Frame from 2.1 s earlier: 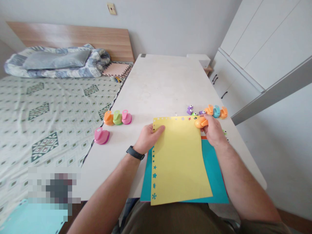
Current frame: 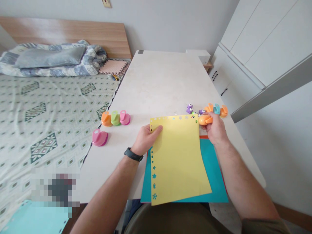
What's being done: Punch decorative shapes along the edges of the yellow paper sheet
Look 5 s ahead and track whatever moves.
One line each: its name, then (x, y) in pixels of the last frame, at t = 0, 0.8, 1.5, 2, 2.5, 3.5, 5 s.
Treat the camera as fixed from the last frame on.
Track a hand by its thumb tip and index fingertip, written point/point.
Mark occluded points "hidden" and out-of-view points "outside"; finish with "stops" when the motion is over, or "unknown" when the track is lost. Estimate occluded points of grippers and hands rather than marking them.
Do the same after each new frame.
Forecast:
yellow paper sheet: (177, 157) (177, 159) (178, 158) (179, 162) (180, 170) (180, 170) (177, 157)
large orange craft punch: (205, 120) (207, 122) (207, 129) (203, 134) (190, 139) (188, 139) (204, 129)
right hand: (209, 111)/(205, 115) (208, 118)/(207, 115) (201, 120)/(202, 119) (196, 128)/(194, 125) (181, 135)/(182, 136) (179, 135)/(180, 137) (202, 114)/(195, 119)

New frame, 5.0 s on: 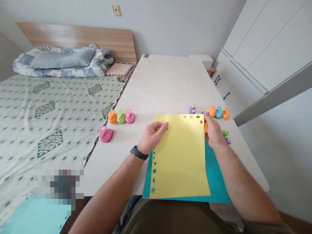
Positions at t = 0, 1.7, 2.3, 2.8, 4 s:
yellow paper sheet: (179, 155) (174, 164) (175, 163) (175, 159) (177, 159)
large orange craft punch: (206, 128) (114, 136) (111, 134) (113, 133) (113, 133)
light orange craft punch: (226, 114) (226, 114) (226, 114) (226, 114) (227, 105)
left hand: (169, 124)/(167, 131) (169, 127)/(166, 130) (169, 131)/(166, 132) stops
right hand: (205, 114)/(198, 119) (97, 143)/(107, 129) (105, 138)/(108, 129) (168, 107)/(173, 103) (234, 99)/(235, 102)

